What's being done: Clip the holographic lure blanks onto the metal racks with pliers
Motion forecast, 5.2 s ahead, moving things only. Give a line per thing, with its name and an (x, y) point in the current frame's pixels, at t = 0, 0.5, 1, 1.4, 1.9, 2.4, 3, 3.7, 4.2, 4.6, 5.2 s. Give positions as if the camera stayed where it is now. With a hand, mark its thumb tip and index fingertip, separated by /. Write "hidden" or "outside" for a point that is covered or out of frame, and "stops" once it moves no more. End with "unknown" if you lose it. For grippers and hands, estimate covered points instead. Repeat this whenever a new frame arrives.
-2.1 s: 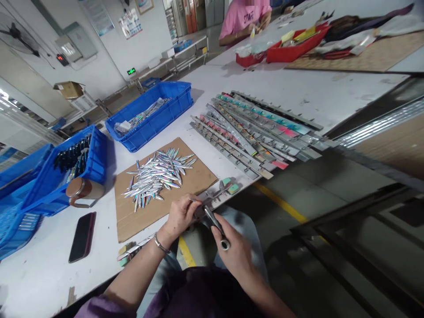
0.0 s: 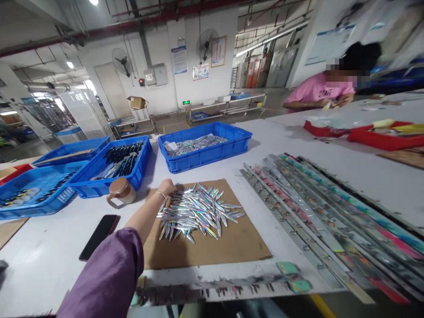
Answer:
metal pliers-like hand tool: outside outside (236, 317) outside outside (246, 312) (242, 302) outside outside outside outside
holographic lure blank: hidden (208, 225) (236, 270) (243, 273) (242, 275) (242, 276) (238, 278) (236, 276) stops
holographic lure blank: hidden hidden hidden hidden hidden hidden hidden hidden (174, 224) (201, 258) (218, 270)
left hand: (178, 190)/(173, 188) (208, 221)/(204, 224) (236, 273)/(232, 272) (241, 278)/(235, 279) (239, 277)/(234, 279) (239, 278)/(235, 280) (235, 279)/(233, 280) (198, 243)/(200, 244) (172, 224)/(174, 223) (202, 255)/(201, 255) (218, 271)/(215, 273)

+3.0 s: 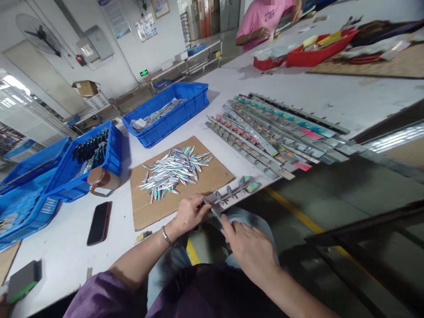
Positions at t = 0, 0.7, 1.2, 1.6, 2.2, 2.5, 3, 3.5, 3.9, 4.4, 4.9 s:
metal pliers-like hand tool: (219, 217) (230, 231) (229, 240) (218, 236) (213, 232) (207, 226) (212, 233) (214, 229) (212, 227) (219, 233) (216, 234)
holographic lure blank: hidden hidden (153, 188) (174, 199) (188, 201) (194, 204) (195, 205) (195, 205) (195, 207) stops
left hand: (210, 205)/(210, 207) (181, 195)/(184, 196) (156, 191)/(158, 190) (182, 200)/(183, 202) (195, 205)/(196, 208) (200, 210)/(201, 212) (200, 208)/(200, 212) (199, 208)/(200, 211) (200, 209)/(201, 211) (202, 215)/(203, 214) (142, 170)/(147, 169)
right hand: (229, 229)/(221, 220) (227, 232)/(226, 228) (223, 241)/(222, 237) (216, 230)/(218, 237) (210, 233)/(209, 231) (213, 236)/(209, 226) (213, 235)/(211, 226) (210, 228)/(207, 230) (218, 235)/(212, 225) (213, 235)/(215, 230) (211, 239)/(213, 232)

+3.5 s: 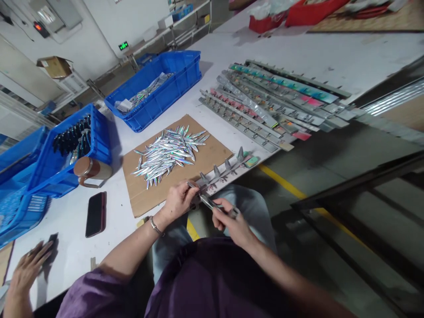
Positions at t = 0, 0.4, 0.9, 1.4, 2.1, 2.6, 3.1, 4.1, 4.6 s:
metal pliers-like hand tool: (214, 207) (211, 206) (218, 210) (215, 211) (204, 219) (199, 216) (203, 220) stops
holographic lure blank: hidden hidden hidden hidden (172, 188) (176, 192) (180, 196) (185, 197) (183, 197)
left hand: (198, 188)/(198, 192) (199, 190)/(200, 191) (201, 195)/(201, 194) (134, 157)/(139, 156) (178, 191)/(179, 192) (182, 193)/(184, 195) (186, 196)/(186, 198) (191, 200)/(191, 200) (159, 176)/(161, 175)
right hand: (210, 206)/(206, 209) (218, 212)/(211, 204) (213, 213)/(214, 208) (211, 217)/(212, 209) (205, 217)/(204, 220) (202, 212)/(196, 217) (207, 213)/(199, 214) (204, 210)/(199, 218) (207, 214)/(206, 222)

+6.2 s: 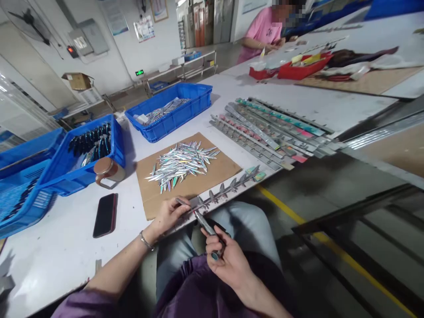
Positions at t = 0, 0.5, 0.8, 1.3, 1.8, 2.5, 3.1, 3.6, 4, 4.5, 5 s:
metal pliers-like hand tool: (209, 231) (205, 229) (203, 230) (204, 228) (205, 230) (208, 229) (208, 231) (197, 236) (191, 234) (197, 237) (202, 236)
holographic lure blank: (182, 202) (184, 203) (191, 205) stops
holographic lure blank: hidden hidden hidden hidden hidden hidden (154, 166) (165, 207) (173, 208) (176, 209) (180, 210)
left hand: (189, 206)/(189, 207) (190, 206)/(190, 208) (195, 209)/(194, 210) (196, 209)/(195, 210) (196, 210)/(196, 211) (194, 212)/(196, 211) (154, 173)/(152, 176) (176, 205)/(175, 207) (180, 212)/(179, 214) (182, 212)/(182, 214) (186, 215)/(186, 217)
right hand: (211, 227)/(206, 231) (205, 227)/(202, 230) (203, 225)/(197, 237) (208, 234)/(205, 225) (208, 221)/(197, 235) (210, 223)/(209, 229) (208, 230)/(206, 233) (199, 231)/(194, 235) (193, 242)/(191, 231) (195, 242)/(195, 235) (199, 235)/(200, 233)

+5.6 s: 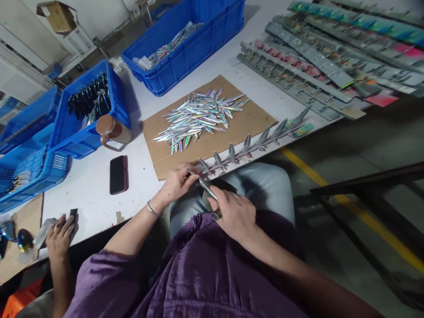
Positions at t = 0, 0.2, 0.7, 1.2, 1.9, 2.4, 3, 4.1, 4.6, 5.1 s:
metal pliers-like hand tool: (209, 193) (205, 194) (211, 194) (207, 192) (207, 201) (199, 200) (200, 199) (194, 187) stops
holographic lure blank: hidden hidden hidden hidden (157, 163) (171, 172) (180, 181) hidden hidden hidden
left hand: (200, 176)/(198, 177) (200, 177)/(198, 177) (197, 179)/(204, 172) (175, 142)/(174, 145) (166, 166)/(162, 163) (176, 175)/(179, 177) (187, 181)/(186, 182) unknown
right hand: (208, 197)/(208, 191) (200, 200)/(204, 193) (214, 187)/(210, 193) (213, 187)/(211, 199) (208, 192)/(212, 201) (201, 197)/(193, 197) (196, 199)/(196, 194) (192, 198)/(193, 186) unknown

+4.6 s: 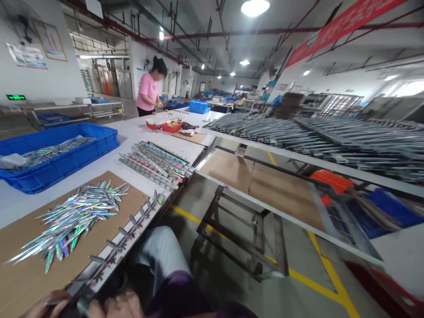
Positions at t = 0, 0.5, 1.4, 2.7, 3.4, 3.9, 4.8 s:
metal pliers-like hand tool: (94, 315) (95, 314) outside outside outside outside outside

